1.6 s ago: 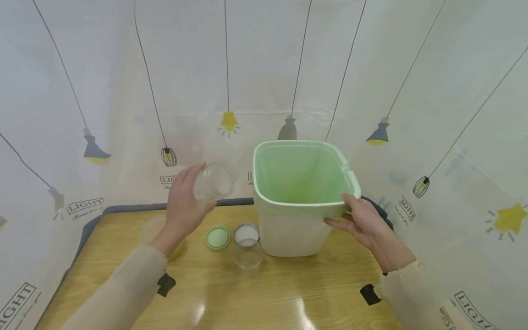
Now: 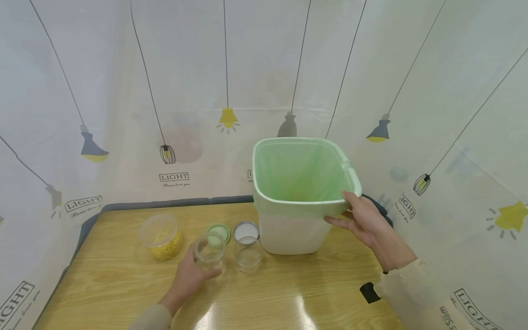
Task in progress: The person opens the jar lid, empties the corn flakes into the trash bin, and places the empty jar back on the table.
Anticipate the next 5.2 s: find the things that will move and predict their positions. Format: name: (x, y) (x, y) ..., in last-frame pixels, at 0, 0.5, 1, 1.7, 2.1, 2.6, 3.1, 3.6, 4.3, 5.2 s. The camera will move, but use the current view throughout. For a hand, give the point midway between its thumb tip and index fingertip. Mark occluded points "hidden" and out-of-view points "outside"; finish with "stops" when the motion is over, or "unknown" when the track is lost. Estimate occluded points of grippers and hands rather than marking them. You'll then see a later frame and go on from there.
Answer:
clear plastic corn flake jar: (163, 241) (163, 241) (163, 241) (163, 241) (163, 241) (163, 241) (163, 241) (154, 241) (154, 238) (147, 242)
translucent plastic lid: (158, 229) (158, 229) (158, 229) (158, 229) (158, 229) (158, 229) (158, 229) (156, 229) (156, 229) (147, 235)
left hand: (217, 249) (219, 247) (219, 246) (214, 249) (203, 255) (170, 262) (153, 257) (160, 243) (163, 234) (154, 237)
right hand: (337, 187) (336, 187) (337, 187) (336, 186) (337, 186) (337, 187) (350, 206) (310, 243) (274, 254) (274, 256)

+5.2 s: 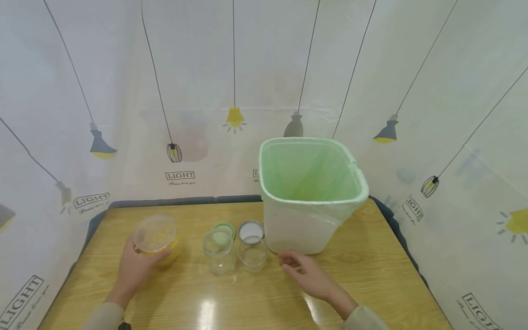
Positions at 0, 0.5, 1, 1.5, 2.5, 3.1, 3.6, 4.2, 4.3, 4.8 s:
clear plastic corn flake jar: (158, 240) (164, 233) (215, 251) (251, 280) (258, 289) stops
translucent plastic lid: (154, 233) (162, 225) (213, 244) (251, 275) (260, 282) (258, 282) (258, 282) (256, 281) (256, 281) (257, 285)
left hand: (161, 234) (171, 228) (215, 246) (252, 272) (264, 277) stops
right hand: (280, 256) (277, 256) (277, 247) (277, 245) (254, 276) (253, 278) (253, 277) (245, 272) (243, 276) (245, 284)

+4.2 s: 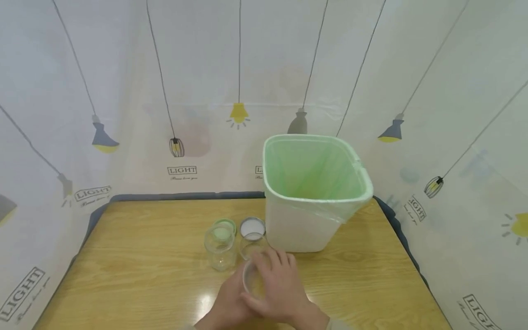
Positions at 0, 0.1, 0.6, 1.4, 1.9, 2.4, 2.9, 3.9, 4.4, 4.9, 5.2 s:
right hand: (247, 269) (244, 273) (247, 281) (252, 281) (250, 273) (249, 279) (251, 285) (249, 281) (247, 269) (250, 275) (249, 277)

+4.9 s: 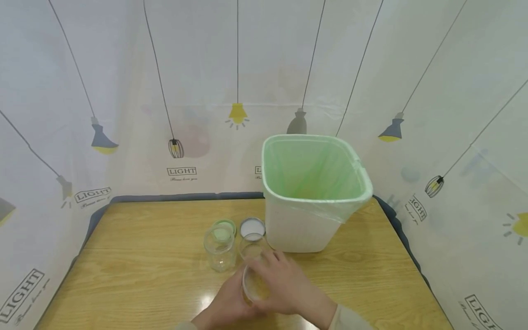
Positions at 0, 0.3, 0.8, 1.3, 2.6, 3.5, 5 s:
clear plastic corn flake jar: (257, 289) (257, 289) (257, 289) (257, 289) (257, 291) (256, 293) (196, 278)
translucent plastic lid: (259, 281) (260, 282) (259, 282) (259, 282) (260, 280) (259, 266) (238, 230)
left hand: (265, 276) (265, 276) (265, 276) (266, 278) (266, 277) (261, 278) (202, 274)
right hand: (249, 276) (248, 278) (248, 276) (249, 277) (250, 282) (253, 262) (232, 222)

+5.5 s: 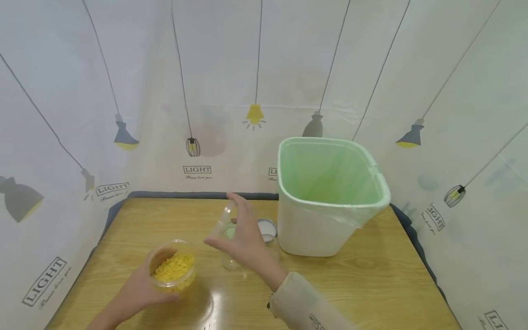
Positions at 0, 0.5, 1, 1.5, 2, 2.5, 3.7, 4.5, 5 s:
clear plastic corn flake jar: (174, 269) (136, 252) (138, 233) (140, 235) (139, 238) (137, 236) (182, 221) (221, 201) (240, 180)
translucent plastic lid: (225, 225) (184, 249) (187, 263) (187, 252) (192, 241) (191, 238) (206, 243) stops
left hand: (183, 265) (146, 247) (148, 230) (150, 230) (149, 236) (148, 234) (191, 221) (226, 198) (243, 180)
right hand: (219, 213) (188, 239) (193, 255) (198, 247) (201, 235) (195, 238) (280, 212) (385, 171) (382, 179)

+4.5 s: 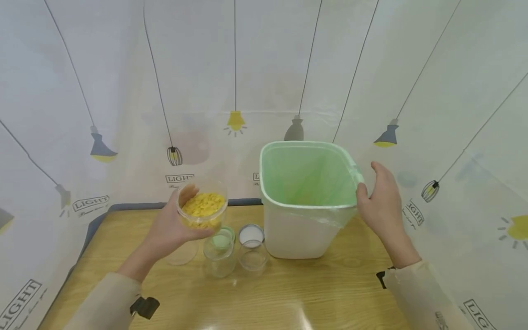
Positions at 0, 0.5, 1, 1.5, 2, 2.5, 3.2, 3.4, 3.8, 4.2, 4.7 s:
clear plastic corn flake jar: (203, 208) (221, 186) (237, 167) (250, 158) (255, 155) (260, 156) (266, 156) (267, 156) (268, 156) (270, 156) (273, 157)
left hand: (208, 205) (225, 186) (240, 170) (251, 161) (256, 158) (258, 157) (262, 155) (264, 154) (264, 152) (264, 149) (264, 146)
right hand: (363, 171) (360, 178) (357, 181) (364, 180) (353, 187) (353, 185) (348, 191) stops

